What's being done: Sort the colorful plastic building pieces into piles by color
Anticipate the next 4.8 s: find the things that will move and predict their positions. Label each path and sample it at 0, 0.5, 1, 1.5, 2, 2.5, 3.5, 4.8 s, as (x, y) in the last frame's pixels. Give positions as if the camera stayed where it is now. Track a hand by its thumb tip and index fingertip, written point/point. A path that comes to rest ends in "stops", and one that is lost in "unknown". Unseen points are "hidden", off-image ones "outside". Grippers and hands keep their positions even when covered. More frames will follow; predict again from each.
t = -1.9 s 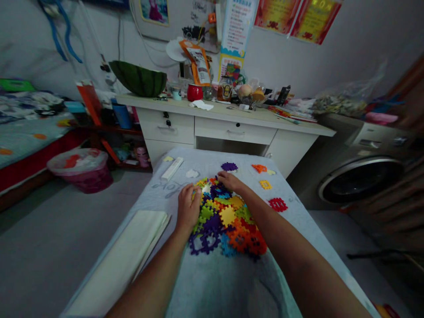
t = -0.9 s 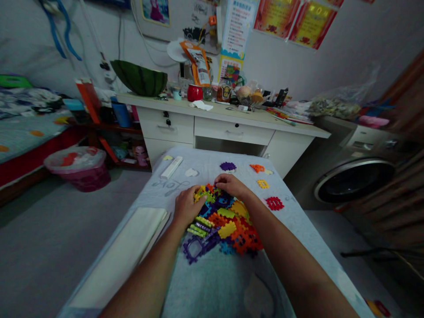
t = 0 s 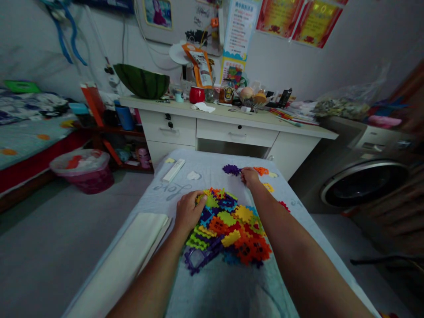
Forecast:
lime green square piece: hidden (230, 196) (229, 194) (229, 193) (265, 183) (287, 209) (295, 232) (303, 239)
right hand: (240, 170)/(242, 168) (239, 176)/(241, 174) (231, 199)/(228, 193) (231, 201)/(230, 190) (258, 180)/(261, 180) (285, 215)/(283, 205) (292, 233)/(298, 223) (270, 241)/(262, 218)

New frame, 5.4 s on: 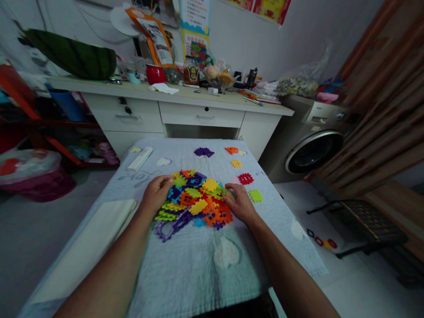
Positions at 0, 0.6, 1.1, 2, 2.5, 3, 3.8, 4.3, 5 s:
lime green perforated piece: (222, 192) (221, 192) (224, 191) (256, 192) stops
yellow open frame piece: (229, 197) (229, 197) (229, 197) (229, 197) (229, 197) (230, 200) (230, 199) (239, 167) (238, 163)
right hand: (225, 198)/(224, 188) (224, 201)/(224, 187) (230, 194)/(229, 193) (262, 186)/(263, 184) (254, 191)/(257, 184) (235, 206)/(225, 196) (234, 207)/(225, 193) (245, 166)/(242, 172) (238, 162)/(243, 160)

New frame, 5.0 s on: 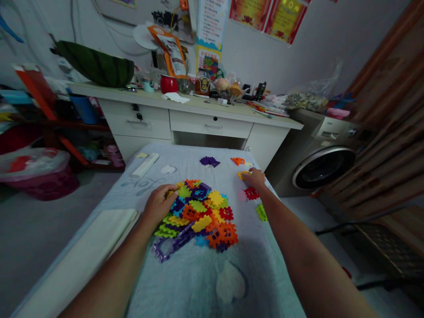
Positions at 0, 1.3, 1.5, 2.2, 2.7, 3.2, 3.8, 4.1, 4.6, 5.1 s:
lime green perforated piece: (262, 212) (262, 212) (262, 212) (262, 212) (263, 210) (261, 202) stops
red square frame piece: (251, 193) (251, 193) (251, 192) (252, 186) stops
right hand: (244, 175)/(249, 172) (247, 179)/(251, 175) (247, 197)/(254, 186) (251, 190)/(257, 182) (258, 216)/(263, 204) (255, 205)/(263, 192) (248, 185)/(251, 180) (235, 171)/(239, 167) (230, 168)/(235, 163) (210, 206)/(213, 187)

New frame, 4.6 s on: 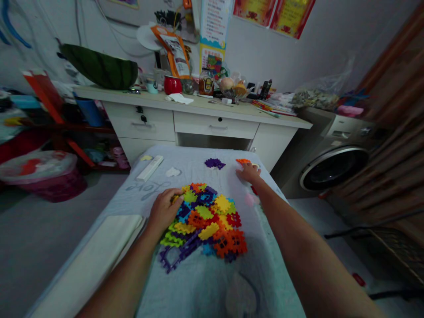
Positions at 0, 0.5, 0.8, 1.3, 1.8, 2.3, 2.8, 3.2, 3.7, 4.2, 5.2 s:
yellow gear piece: (222, 202) (222, 200) (230, 194) (252, 173) (248, 174) (251, 176) stops
lime green toothed piece: hidden hidden hidden (228, 207) (228, 207) (230, 206) (237, 205) (265, 208) (267, 211) (271, 216) (271, 216)
red window piece: (233, 219) (233, 219) (233, 219) (233, 219) (233, 219) (233, 219) (233, 219) (233, 219) (233, 219) (233, 218) (249, 201)
left hand: (182, 197)/(183, 193) (182, 197)/(183, 194) (182, 197)/(183, 194) (182, 197)/(183, 193) (183, 197)/(184, 194) (180, 197)/(181, 194) (182, 198)/(183, 193) (187, 220)/(186, 210) (184, 227)/(181, 212) stops
right hand: (236, 171)/(241, 165) (217, 212)/(219, 191) (226, 202)/(230, 186) (249, 176)/(254, 169) (244, 176)/(247, 171) (232, 215)/(231, 199) (245, 204)/(244, 207) (272, 205)/(271, 208) (260, 212)/(259, 210) (237, 228)/(235, 210) (243, 206)/(250, 196)

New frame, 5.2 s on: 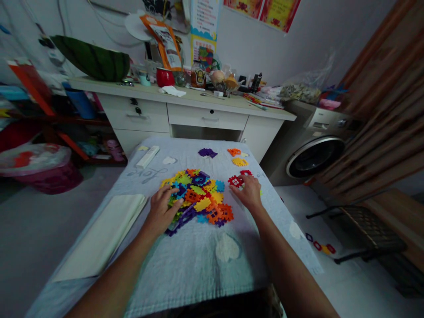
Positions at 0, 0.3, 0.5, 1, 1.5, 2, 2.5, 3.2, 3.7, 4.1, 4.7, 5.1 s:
red window piece: (236, 181) (239, 173) stops
yellow square piece: hidden hidden (217, 196) (217, 196) (218, 196) (224, 191) (224, 188) (224, 192) (235, 173) (245, 162) (240, 162) (240, 162)
left hand: (180, 199)/(179, 191) (180, 200)/(179, 192) (179, 200)/(178, 192) (187, 207)/(181, 192) (196, 216)/(198, 202) (190, 209)/(195, 199) (182, 200)/(183, 196) (171, 192)/(171, 188) (176, 192)/(176, 189) stops
right hand: (231, 186)/(238, 178) (236, 174)/(244, 171) (236, 173)/(243, 171) (222, 200)/(219, 191) (219, 202)/(219, 191) (226, 191)/(228, 185) (230, 187)/(231, 183) (223, 197)/(226, 186) (235, 178)/(238, 171) (246, 163)/(248, 163) (219, 176)/(217, 174) (202, 202)/(203, 199)

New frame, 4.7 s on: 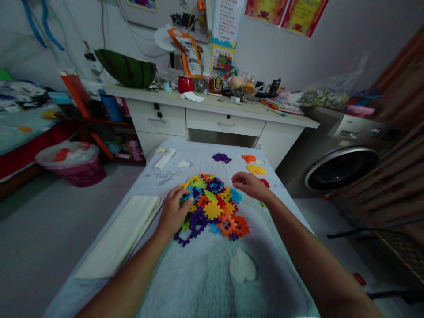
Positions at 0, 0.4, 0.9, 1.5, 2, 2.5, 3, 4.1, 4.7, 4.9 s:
yellow gear piece: (213, 210) (211, 210) (232, 180) (262, 169) (260, 170) stops
purple gear piece: (198, 221) (198, 221) (198, 221) (198, 221) (198, 221) (195, 219) (194, 211) (217, 158) stops
right hand: (235, 184)/(233, 182) (217, 211)/(218, 208) (237, 180)/(237, 178) (261, 167)/(262, 168) (252, 171)/(251, 170) (198, 221)/(194, 210) (198, 207)/(194, 207) (221, 169)/(221, 168) (218, 185)/(217, 183) (218, 181)/(219, 179)

